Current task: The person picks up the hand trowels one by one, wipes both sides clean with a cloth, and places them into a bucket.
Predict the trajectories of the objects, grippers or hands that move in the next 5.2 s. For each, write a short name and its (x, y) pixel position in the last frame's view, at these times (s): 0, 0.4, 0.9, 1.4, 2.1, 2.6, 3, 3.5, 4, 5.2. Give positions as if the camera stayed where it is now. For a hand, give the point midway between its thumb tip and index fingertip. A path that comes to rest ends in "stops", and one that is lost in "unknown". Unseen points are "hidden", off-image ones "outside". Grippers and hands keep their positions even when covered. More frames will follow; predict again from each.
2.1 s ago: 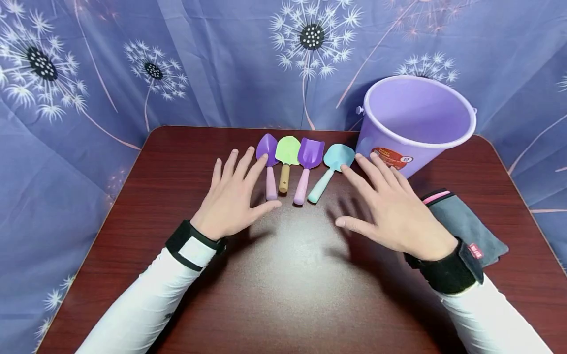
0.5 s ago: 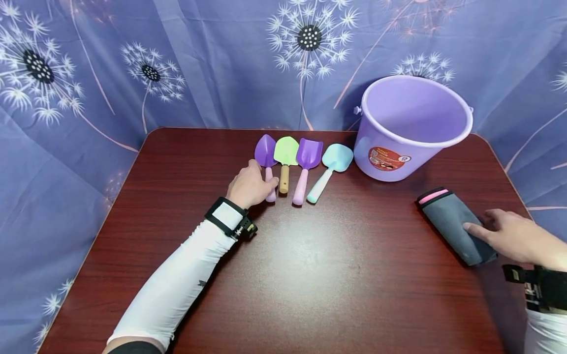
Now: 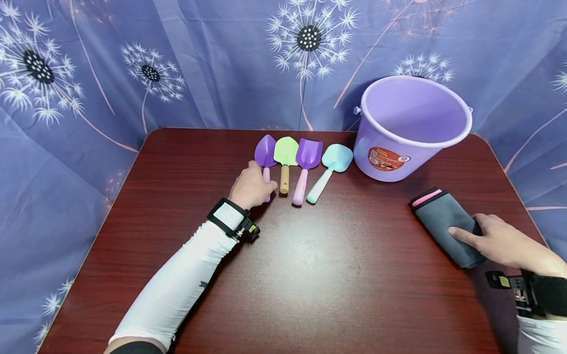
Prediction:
pointed purple trowel with pink handle: (267, 167) (264, 168) (256, 168) (250, 159) (276, 166) (278, 174) stops
folded gray and pink cloth: (451, 228) (445, 228) (431, 219) (407, 196) (344, 168) (324, 164) (338, 153) (325, 161) (313, 172) (337, 157)
left hand: (269, 177) (266, 181) (257, 182) (248, 175) (263, 181) (265, 188) stops
right hand: (468, 227) (459, 224) (441, 214) (413, 194) (349, 170) (334, 159) (351, 151) (331, 162) (322, 177) (343, 160)

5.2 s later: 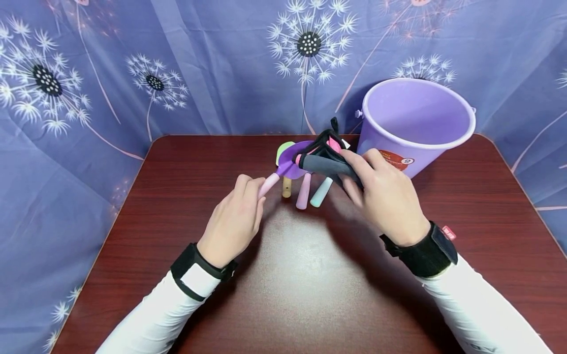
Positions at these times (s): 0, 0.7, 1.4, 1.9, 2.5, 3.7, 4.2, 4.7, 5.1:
pointed purple trowel with pink handle: (278, 175) (282, 178) (282, 179) (282, 178) (283, 172) (288, 181) (286, 181) (282, 178) (283, 176)
folded gray and pink cloth: (335, 162) (312, 165) (321, 169) (336, 160) (327, 167) (320, 177) (332, 165) (341, 156) (325, 167)
right hand: (345, 163) (318, 173) (329, 171) (344, 163) (333, 174) (332, 169) (353, 157) (357, 157) (337, 171)

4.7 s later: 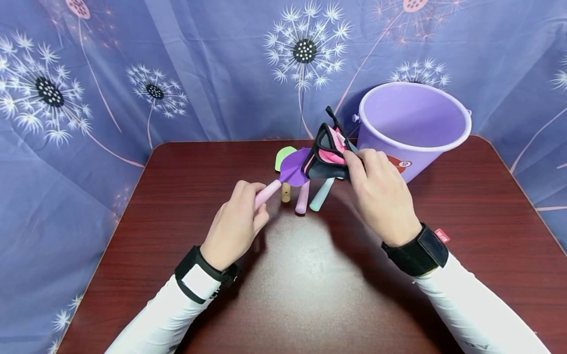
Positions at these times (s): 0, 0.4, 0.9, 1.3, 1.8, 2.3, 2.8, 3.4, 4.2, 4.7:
folded gray and pink cloth: (338, 159) (322, 170) (317, 183) (320, 183) (323, 177) (337, 165) (336, 165) (324, 179) (325, 185) (338, 175)
right hand: (353, 160) (334, 174) (331, 184) (342, 178) (345, 169) (356, 163) (355, 166) (342, 175) (345, 180) (357, 168)

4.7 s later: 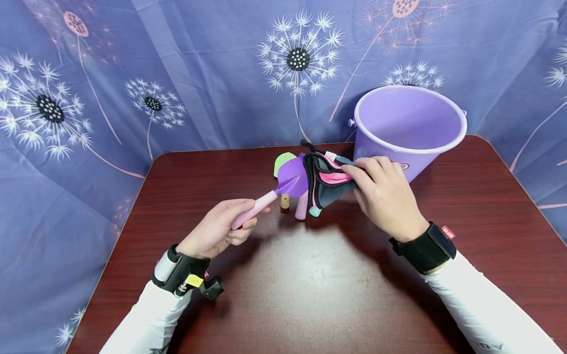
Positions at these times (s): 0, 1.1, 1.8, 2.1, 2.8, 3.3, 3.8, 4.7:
folded gray and pink cloth: (334, 180) (322, 178) (317, 187) (319, 188) (335, 174) (330, 175) (319, 184) (317, 192)
right hand: (353, 172) (340, 178) (334, 182) (339, 180) (353, 170) (345, 177) (338, 184) (331, 187)

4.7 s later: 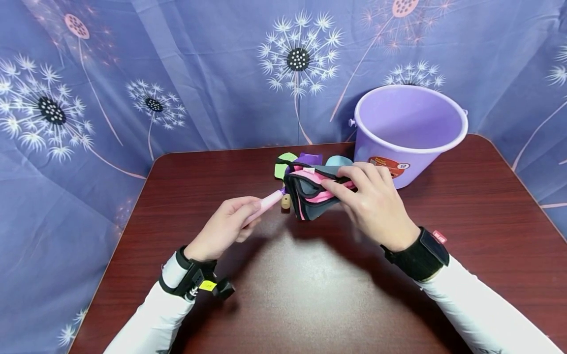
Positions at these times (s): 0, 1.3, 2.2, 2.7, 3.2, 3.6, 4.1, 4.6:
pointed purple trowel with pink handle: (282, 194) (280, 199) (283, 182) (283, 161) (309, 124) (346, 103) (382, 107) (388, 120)
folded gray and pink cloth: (317, 192) (335, 177) (323, 188) (325, 198) (330, 211) (335, 218) (339, 225) (337, 235)
left hand: (266, 211) (268, 213) (272, 197) (271, 174) (296, 136) (332, 114) (369, 101) (382, 110)
right hand: (332, 187) (352, 175) (335, 189) (338, 199) (348, 210) (357, 217) (363, 223) (357, 230)

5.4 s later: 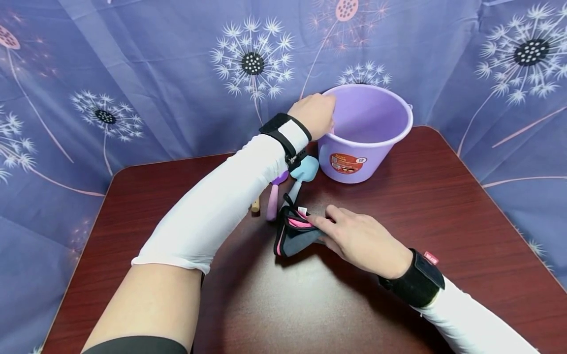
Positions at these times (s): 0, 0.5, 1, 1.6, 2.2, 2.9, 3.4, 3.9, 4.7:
green trowel with wooden handle: (256, 204) (256, 204) (256, 204) (246, 184) (240, 183) (224, 179) (233, 186) (242, 199) (235, 197)
folded gray and pink cloth: (301, 230) (300, 229) (302, 225) (299, 221) (300, 221) (291, 205) (279, 200) (277, 198) (292, 176)
left hand: (334, 117) (332, 111) (300, 101) (250, 183) (250, 189) (233, 189) (235, 197) (239, 207) (234, 208)
right hand: (318, 230) (321, 228) (323, 224) (319, 222) (320, 222) (309, 207) (297, 195) (293, 190) (305, 173)

